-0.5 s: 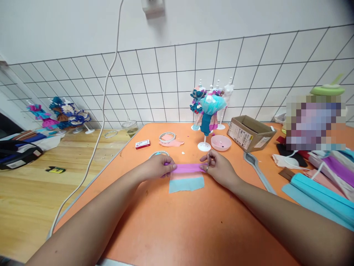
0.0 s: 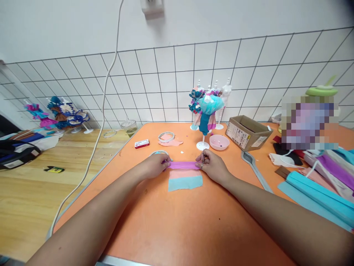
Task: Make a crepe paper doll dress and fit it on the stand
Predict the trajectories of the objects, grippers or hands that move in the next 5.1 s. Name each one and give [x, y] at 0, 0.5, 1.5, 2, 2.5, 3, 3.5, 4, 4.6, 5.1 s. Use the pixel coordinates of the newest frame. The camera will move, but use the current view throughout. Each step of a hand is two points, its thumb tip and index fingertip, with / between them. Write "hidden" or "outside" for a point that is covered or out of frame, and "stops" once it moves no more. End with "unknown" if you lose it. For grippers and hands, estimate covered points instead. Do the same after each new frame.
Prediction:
purple crepe paper sheet: [181, 166] [181, 166] [175, 170] [164, 168] [176, 175] [176, 174] [175, 175] [174, 175] [174, 173] [177, 162]
small metal scissors: [203, 158] [203, 160] [192, 194] [191, 186] [192, 194] [193, 187] [195, 191] [196, 186] stops
pink and blue crepe paper panel: [185, 180] [185, 180] [185, 180] [185, 180] [185, 180] [185, 180] [187, 208] stops
left hand: [172, 164]/[168, 168] [173, 168]/[167, 169] [179, 165]/[178, 165] [171, 163]/[172, 150] [183, 171]/[183, 150] [186, 167]/[186, 165] [186, 173]/[184, 178] [187, 164]/[184, 169] [187, 166]/[181, 172] [185, 161]/[181, 166]
right hand: [197, 165]/[202, 161] [197, 163]/[203, 160] [183, 203]/[186, 206] [190, 198]/[184, 209] [180, 202]/[186, 204] [183, 197]/[186, 202] [182, 196]/[185, 203] [197, 176]/[190, 199] [198, 173]/[187, 201] [189, 188]/[190, 203]

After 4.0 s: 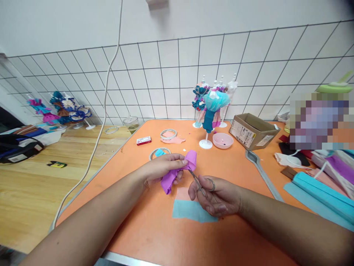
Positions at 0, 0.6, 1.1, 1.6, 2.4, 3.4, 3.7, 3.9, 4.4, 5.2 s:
purple crepe paper sheet: [177, 173] [177, 171] [180, 160] [182, 162] [183, 165] [184, 174] [182, 173] [183, 174] [183, 174] [182, 179]
small metal scissors: [200, 185] [199, 184] [199, 183] [201, 184] [201, 182] [206, 188] [205, 189] [206, 189] [205, 189] [204, 194]
left hand: [191, 162]/[187, 167] [190, 164]/[184, 170] [188, 159]/[184, 164] [192, 166]/[190, 166] [194, 171]/[192, 166] [197, 182]/[193, 179] [196, 185]/[196, 174] [198, 182]/[194, 184] [198, 186]/[191, 185] [197, 195]/[191, 193]
right hand: [201, 175]/[193, 198] [202, 171]/[190, 200] [193, 187]/[193, 202] [189, 189]/[192, 198] [193, 187]/[191, 199] [214, 204]/[196, 215] [213, 210]/[197, 214] [212, 211]/[197, 215] [210, 210]/[202, 212] [211, 213]/[200, 225]

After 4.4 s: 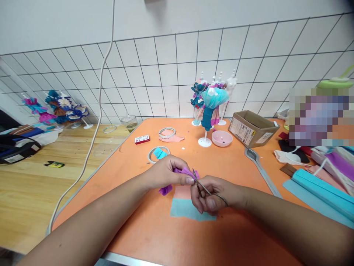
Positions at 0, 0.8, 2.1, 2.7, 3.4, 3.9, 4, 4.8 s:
purple crepe paper sheet: [181, 173] [181, 178] [181, 174] [178, 182] [179, 185] [179, 183] [180, 183] [177, 168]
small metal scissors: [204, 188] [203, 193] [202, 185] [202, 188] [201, 191] [201, 189] [200, 188] [212, 152]
left hand: [196, 184]/[190, 184] [196, 193]/[190, 192] [196, 185]/[192, 183] [196, 180]/[194, 186] [195, 183]/[192, 190] [195, 184]/[193, 190] [196, 184]/[193, 190] [188, 159]/[191, 163]
right hand: [209, 209]/[201, 211] [209, 212]/[198, 224] [208, 202]/[198, 211] [208, 207]/[200, 214] [199, 205]/[192, 217] [204, 199]/[193, 214] [203, 198]/[193, 214] [207, 161]/[210, 147]

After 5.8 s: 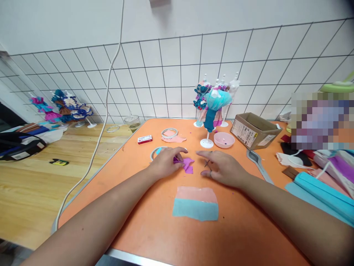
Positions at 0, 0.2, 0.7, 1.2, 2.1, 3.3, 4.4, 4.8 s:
purple crepe paper sheet: [179, 160] [177, 159] [168, 162] [168, 164] [169, 167] [161, 159] [156, 159] [156, 159]
purple crepe paper strip: [189, 167] [191, 164] [201, 159] [201, 158] [199, 158] [199, 158] [195, 165] [196, 166]
small metal scissors: [207, 164] [201, 180] [210, 161] [212, 161] [210, 163] [211, 163] [210, 167] [205, 156]
pink and blue crepe paper panel: [196, 204] [196, 204] [197, 178] [199, 180] [200, 184] [200, 184] [201, 195] [201, 195]
left hand: [182, 164]/[188, 154] [184, 164]/[179, 154] [171, 155]/[174, 147] [157, 152]/[163, 142] [156, 155]/[161, 145] [155, 160]/[160, 155] [193, 164]/[193, 151] [200, 162]/[196, 164]
right hand: [203, 172]/[198, 154] [197, 191]/[189, 176] [203, 167]/[203, 164] [204, 167]/[204, 163] [204, 172]/[201, 163] [204, 171]/[201, 163] [201, 177]/[196, 165] [203, 161]/[206, 139]

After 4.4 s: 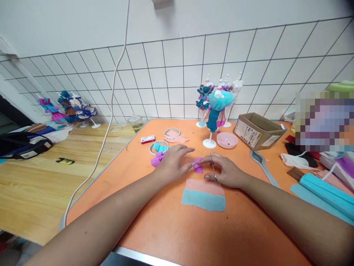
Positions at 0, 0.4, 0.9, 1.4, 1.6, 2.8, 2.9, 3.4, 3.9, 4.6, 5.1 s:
purple crepe paper strip: [198, 165] [199, 166] [203, 162] [202, 162] [202, 165] [197, 157] [199, 157] [205, 173] [203, 174] [204, 175] [204, 178]
small metal scissors: [213, 167] [208, 156] [201, 159] [200, 158] [200, 160] [223, 152] [225, 153] [227, 155] [229, 158] stops
left hand: [195, 164]/[196, 151] [203, 162]/[199, 164] [199, 166]/[198, 170] [199, 163]/[197, 170] [200, 165]/[197, 171] [192, 158]/[194, 161] [193, 158]/[195, 161] [204, 170]/[203, 151] [195, 174]/[196, 180] [194, 175]/[190, 177] [193, 174]/[187, 177]
right hand: [204, 177]/[198, 165] [205, 161]/[209, 140] [204, 165]/[198, 147] [204, 167]/[198, 160] [204, 167]/[202, 166] [227, 154]/[219, 150] [221, 156]/[212, 149] [210, 165]/[204, 167] [216, 175]/[213, 176] [218, 176]/[216, 177] [219, 179]/[216, 173]

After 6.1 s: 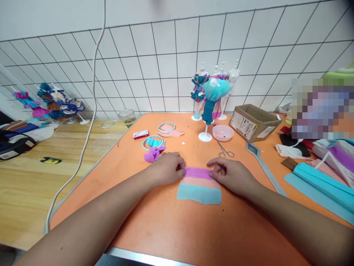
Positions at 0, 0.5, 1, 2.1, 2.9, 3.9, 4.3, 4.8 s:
purple crepe paper strip: [198, 173] [199, 173] [205, 174] [202, 172] [199, 164] [195, 169] [194, 169] [200, 174]
pink and blue crepe paper panel: [199, 190] [199, 190] [199, 190] [204, 188] [199, 180] [195, 188] [195, 187] [208, 193]
left hand: [185, 171]/[182, 173] [187, 169]/[189, 163] [200, 191]/[201, 185] [186, 169]/[191, 170] [189, 170]/[188, 167] [185, 168]/[183, 170] [184, 166]/[183, 168] [193, 172]/[192, 174]
right hand: [213, 173]/[209, 168] [213, 173]/[208, 168] [217, 166]/[212, 157] [227, 174]/[217, 179] [219, 173]/[214, 173] [214, 190]/[212, 191] [215, 189]/[212, 192] [211, 168]/[208, 169]

